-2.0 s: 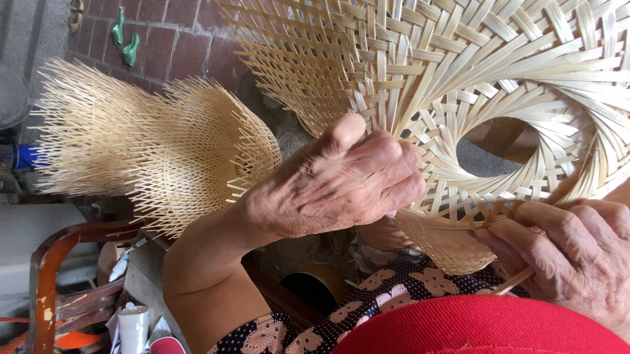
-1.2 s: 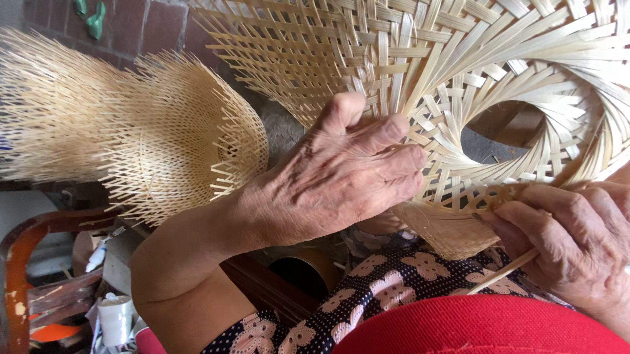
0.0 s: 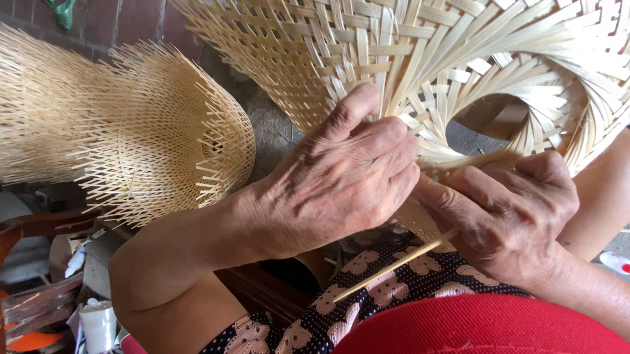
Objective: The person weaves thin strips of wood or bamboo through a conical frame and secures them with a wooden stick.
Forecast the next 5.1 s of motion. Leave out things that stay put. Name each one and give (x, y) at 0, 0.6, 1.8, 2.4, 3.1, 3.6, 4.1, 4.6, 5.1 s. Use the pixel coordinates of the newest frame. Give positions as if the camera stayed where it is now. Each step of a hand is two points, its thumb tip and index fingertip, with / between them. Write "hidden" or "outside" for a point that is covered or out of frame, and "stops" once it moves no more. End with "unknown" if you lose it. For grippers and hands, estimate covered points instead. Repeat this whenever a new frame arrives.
woven bamboo cone with spiral opening: (433, 84) (427, 85) (433, 78) (430, 90) (437, 70) (436, 81) (427, 90) (437, 95) (437, 96)
thin wooden stick: (404, 262) (412, 284) (433, 245) (429, 244) (427, 244) (477, 284) (441, 267) (438, 271) (450, 271)
left hand: (398, 158)/(378, 167) (399, 157)/(383, 167) (409, 176)/(400, 180) (424, 187)/(425, 144) (434, 175)/(421, 157) (437, 171)/(428, 153) (438, 154)/(416, 161) (429, 185)/(424, 184) (404, 203)/(409, 192)
right hand: (402, 203)/(414, 179) (443, 202)/(419, 194) (473, 194)/(499, 158) (478, 175)/(488, 152) (459, 171)/(464, 155) (490, 219)/(491, 202) (446, 221)/(478, 193) (465, 210)/(486, 201) (462, 222)/(492, 201)

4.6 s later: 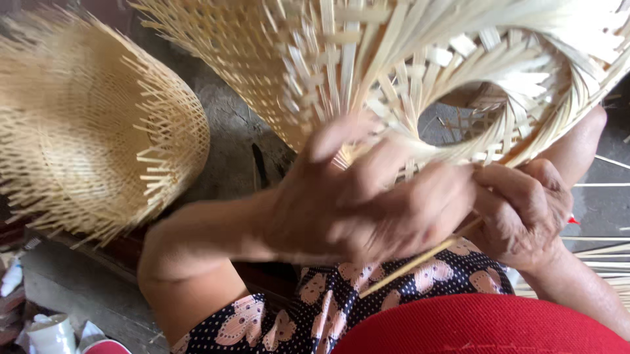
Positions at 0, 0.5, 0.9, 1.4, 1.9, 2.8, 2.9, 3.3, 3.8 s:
woven bamboo cone with spiral opening: (413, 74) (413, 75) (393, 71) (397, 70) (391, 48) (403, 51) (406, 53) (406, 45) (400, 49)
thin wooden stick: (421, 259) (433, 259) (418, 248) (456, 264) (411, 222) (426, 232) (427, 231) (423, 221) (419, 224)
left hand: (409, 173)/(404, 173) (384, 194)/(389, 182) (379, 184)/(382, 179) (394, 184)/(387, 199) (394, 183)/(386, 184) (425, 191)/(424, 175) (423, 193)/(423, 176) (434, 194)/(425, 175) (437, 188)/(438, 178)
right hand: (445, 194)/(466, 185) (442, 207)/(473, 185) (433, 204)/(456, 183) (445, 190)/(467, 157) (439, 150)/(434, 119) (457, 167)/(439, 125) (459, 163)/(442, 127) (481, 149)/(437, 124) (474, 165)/(436, 129)

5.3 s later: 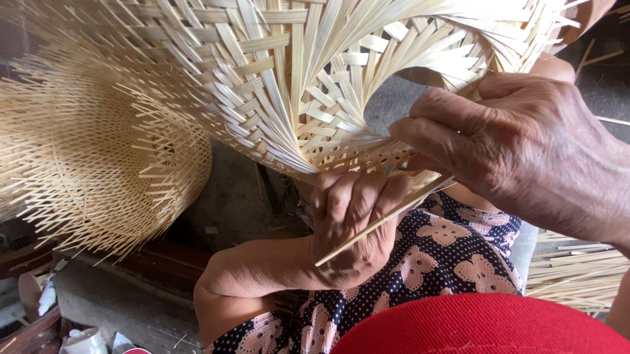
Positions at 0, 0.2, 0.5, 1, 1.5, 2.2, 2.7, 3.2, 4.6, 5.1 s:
woven bamboo cone with spiral opening: (340, 64) (334, 65) (334, 71) (335, 74) (340, 74) (360, 63) (374, 49) (369, 51) (450, 46) (425, 32)
thin wooden stick: (384, 220) (379, 222) (374, 227) (363, 221) (376, 234) (376, 249) (364, 248) (369, 252) (437, 221) (421, 211)
left hand: (415, 194)/(405, 178) (415, 199)/(400, 181) (415, 194)/(390, 186) (419, 193)/(387, 185) (381, 168)/(360, 161) (374, 155)/(372, 140) (369, 166)/(367, 150) (365, 173)/(335, 137) (433, 160)/(428, 128) (429, 145)/(401, 130)
right hand: (429, 161)/(399, 132) (429, 157)/(400, 133) (426, 173)/(388, 139) (417, 152)/(393, 138) (426, 154)/(392, 137) (415, 163)/(406, 146) (393, 178)/(398, 152) (397, 165)/(412, 162) (432, 160)/(425, 124) (445, 136)/(431, 115)

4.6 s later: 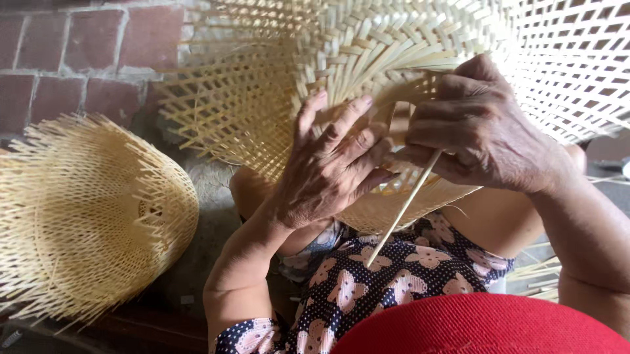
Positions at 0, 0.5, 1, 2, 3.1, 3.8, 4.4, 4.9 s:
woven bamboo cone with spiral opening: (404, 84) (384, 76) (384, 69) (365, 91) (366, 97) (359, 95) (375, 74) (371, 74)
thin wooden stick: (406, 206) (391, 209) (403, 225) hidden (403, 241) (392, 238) (387, 226) (393, 235)
left hand: (397, 165)/(392, 141) (393, 155)/(371, 145) (391, 159)/(368, 157) (376, 153)/(358, 160) (380, 150)/(360, 162) (371, 153)/(371, 149) (381, 173)/(380, 162) (386, 178)/(373, 180)
right hand: (398, 161)/(391, 135) (404, 149)/(392, 134) (409, 164)/(398, 141) (417, 179)/(413, 157) (405, 194)/(415, 177) (398, 205)/(413, 181) (390, 166)/(390, 143) (394, 171)/(391, 155)

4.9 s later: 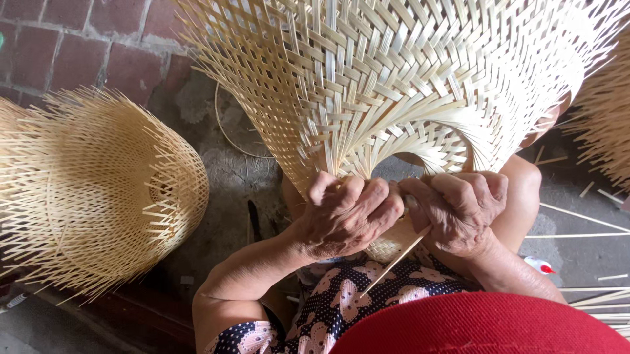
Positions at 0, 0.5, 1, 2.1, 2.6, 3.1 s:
woven bamboo cone with spiral opening: (394, 98) (395, 105) (403, 123) (426, 96) (430, 65) (421, 67)
thin wooden stick: (397, 261) (393, 265) (617, 274) (476, 120) (403, 96) (441, 55)
left hand: (397, 204)/(383, 204) (397, 206)/(377, 210) (385, 195)/(398, 190) (361, 98)/(361, 71) (399, 90)/(386, 26) (397, 79)/(388, 17)
right hand: (404, 196)/(404, 181) (404, 196)/(402, 186) (612, 174)/(615, 154) (505, 58)/(523, 55) (414, 62)/(419, 52) (458, 38)/(460, 36)

